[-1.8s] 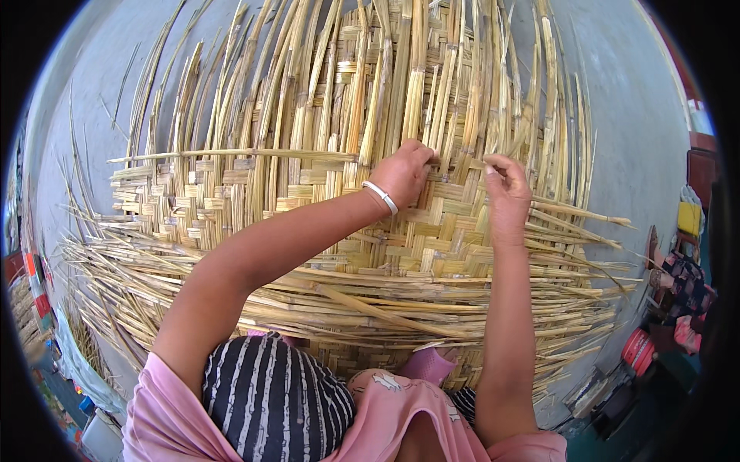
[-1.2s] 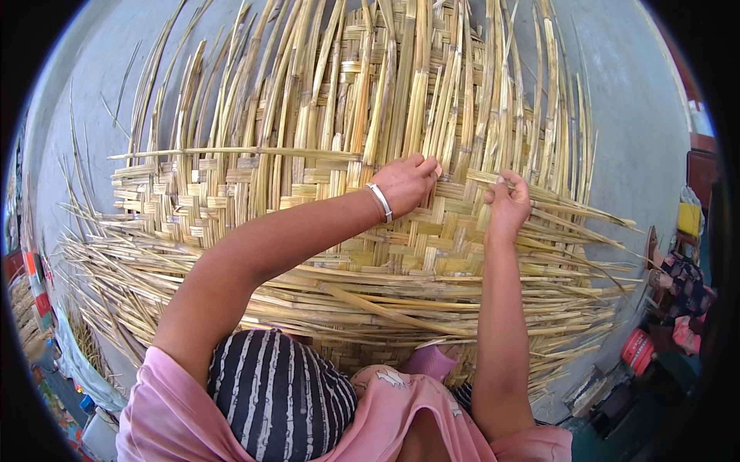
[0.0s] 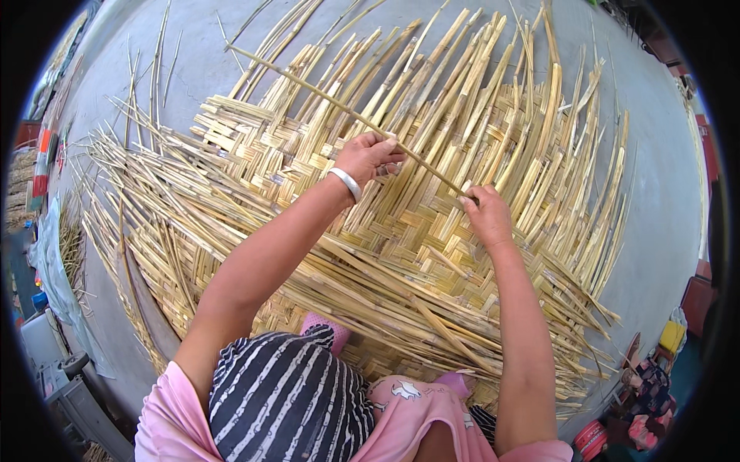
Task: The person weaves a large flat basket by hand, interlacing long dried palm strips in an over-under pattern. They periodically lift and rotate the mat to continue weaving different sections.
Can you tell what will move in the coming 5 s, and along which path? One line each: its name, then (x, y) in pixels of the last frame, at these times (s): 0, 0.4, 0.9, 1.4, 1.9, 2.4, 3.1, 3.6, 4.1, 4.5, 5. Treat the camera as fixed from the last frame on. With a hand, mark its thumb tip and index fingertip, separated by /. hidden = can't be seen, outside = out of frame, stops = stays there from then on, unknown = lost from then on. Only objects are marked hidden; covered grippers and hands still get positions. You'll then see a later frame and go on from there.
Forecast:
long thin dried palm strip: (387, 137) (418, 125) (430, 119) (435, 132) (466, 123) (472, 137) (472, 127) (482, 153) (447, 143) (415, 144) (391, 157)
left hand: (393, 141)/(395, 142) (421, 150)/(416, 133) (414, 147)/(407, 134) (422, 153)/(424, 153) (471, 155)/(457, 156) (471, 166)/(465, 157) (471, 164)/(469, 154) (469, 167)/(451, 156) (449, 150)/(449, 140) (410, 137)/(416, 141) (411, 166)/(414, 162)
right hand: (463, 199)/(468, 198) (474, 196)/(478, 202) (474, 196)/(477, 204) (477, 197)/(478, 205) (484, 198)/(483, 204) (477, 193)/(479, 191) (473, 193)/(475, 186) (474, 193)/(472, 188) (466, 196)/(465, 188) (475, 211)/(476, 194) (466, 225)/(468, 198)

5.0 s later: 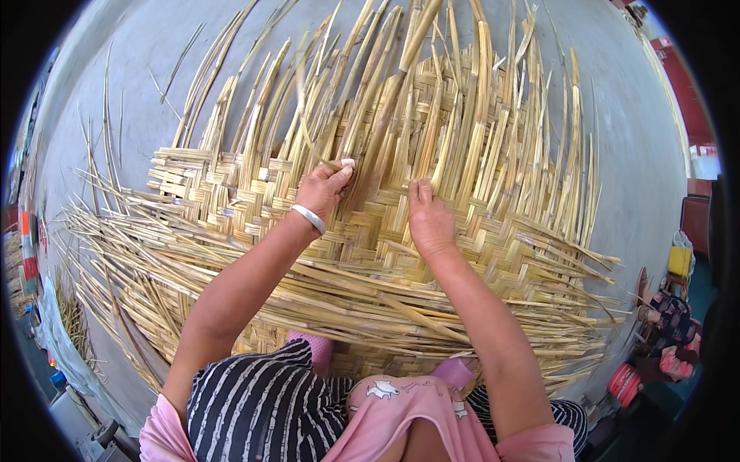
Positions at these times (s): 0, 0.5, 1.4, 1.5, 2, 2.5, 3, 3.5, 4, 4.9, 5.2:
long thin dried palm strip: (327, 163) (315, 158) (296, 165) (287, 162) (276, 156) (268, 142) (242, 156) (328, 112) (338, 116) (345, 154) (343, 150)
left hand: (349, 167)/(352, 161) (338, 160)/(343, 154) (322, 159)/(323, 156) (312, 156)/(313, 151) (271, 149)/(269, 141) (249, 133)/(246, 129) (196, 139)/(199, 139) (309, 123)/(308, 113) (314, 135)/(318, 110) (344, 147)/(332, 137) (346, 141)/(323, 122)
right hand: (423, 209)/(418, 182) (421, 208)/(421, 183) (411, 210)/(415, 184) (407, 208)/(412, 183) (409, 216)/(413, 191) (413, 205)/(413, 183) (334, 171)/(334, 157) (342, 161)/(352, 161) (342, 161)/(349, 167) (347, 157)/(353, 160) (345, 154)/(349, 155)

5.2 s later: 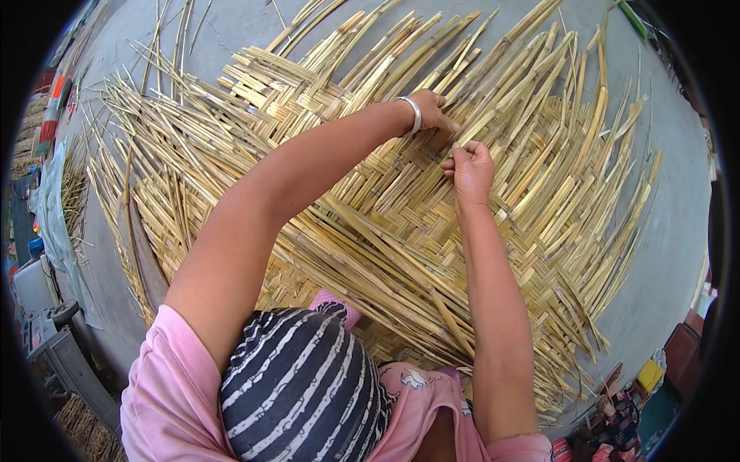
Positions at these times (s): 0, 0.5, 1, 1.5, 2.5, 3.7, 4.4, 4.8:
long thin dried palm strip: (453, 139) (399, 84) (363, 90) (364, 79) (432, 70) (348, 81) (339, 73) (369, 61)
left hand: (460, 133)/(438, 101) (429, 111)/(431, 105) (395, 105)/(397, 99) (358, 69)/(366, 63) (437, 93)/(405, 87) (367, 84)/(369, 78) (322, 55)/(328, 50) (367, 52)/(376, 34)
right hand: (454, 144)/(456, 146) (443, 149)/(444, 143) (444, 153)/(447, 140) (401, 119)/(409, 117) (415, 116)/(420, 126) (411, 126)/(411, 116) (357, 90)/(365, 87) (370, 84)/(374, 89)

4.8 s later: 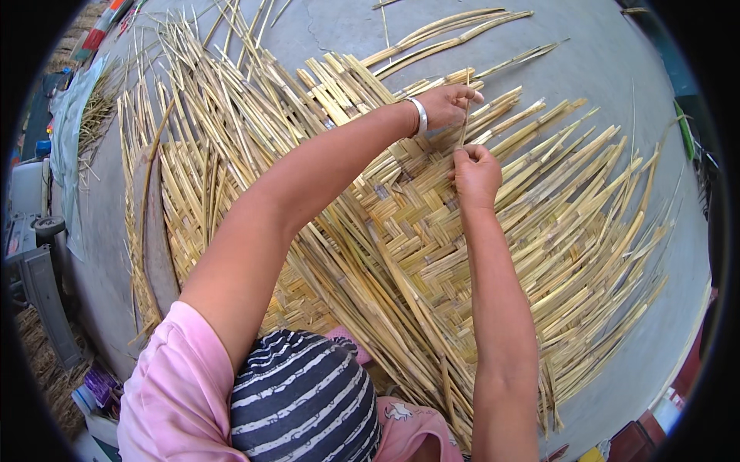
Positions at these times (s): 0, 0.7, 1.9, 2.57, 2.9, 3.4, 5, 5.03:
long thin dried palm strip: (464, 125) (467, 142) (466, 147) (453, 131) (452, 127) (450, 127) hidden hidden
left hand: (466, 115)/(479, 98) (467, 129)/(460, 124) (458, 124)/(455, 121) (463, 119)/(464, 117) (428, 97)/(431, 90) (458, 93)/(446, 89) (377, 135)/(374, 121) (381, 168)/(380, 154)
right hand: (456, 149)/(457, 154) (461, 147)/(463, 152) (460, 151)/(460, 155) (450, 152)/(455, 147) (452, 153)/(457, 147) (452, 153)/(456, 147) (449, 316)/(451, 297) (451, 329)/(453, 311)

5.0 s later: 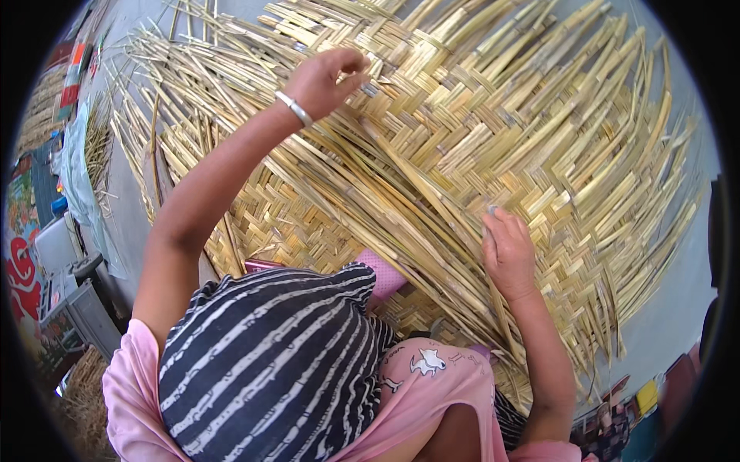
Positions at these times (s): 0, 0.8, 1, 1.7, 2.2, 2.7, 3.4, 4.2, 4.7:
thick bent tan palm strip: (465, 225) (501, 266) (518, 245) (441, 298) stops
long wide split palm strip: hidden hidden hidden hidden (482, 283) (501, 294) (540, 286) (520, 284) (532, 259)
left hand: (361, 68)/(357, 57) (411, 179)/(423, 162) (441, 190)/(457, 169) (423, 248)/(428, 235) (440, 258)/(444, 245) (460, 263)/(456, 252) (481, 241)/(466, 238) (466, 262)/(473, 256) (490, 240)/(489, 228)
right hand: (489, 232)/(486, 208) (508, 307)/(513, 296) (524, 295)/(531, 286) (482, 323)/(487, 319) (504, 321)/(508, 320) (528, 327)/(533, 331) (566, 321)/(574, 312) (528, 276)/(516, 274) (544, 255)/(535, 253)

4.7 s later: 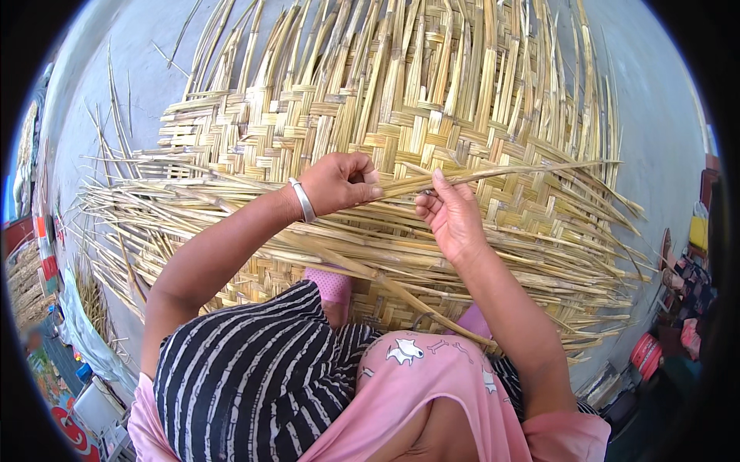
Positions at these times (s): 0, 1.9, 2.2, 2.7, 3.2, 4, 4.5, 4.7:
long wide split palm strip: (428, 182) outside (395, 89) (378, 119) (392, 138) (389, 123) (389, 108) (394, 115)
left hand: (377, 193)/(372, 186) outside (364, 67)/(365, 74) (376, 110)/(376, 113) (357, 118)/(357, 122) (314, 94)/(312, 94) (264, 84)/(262, 87) (259, 85)/(252, 88)

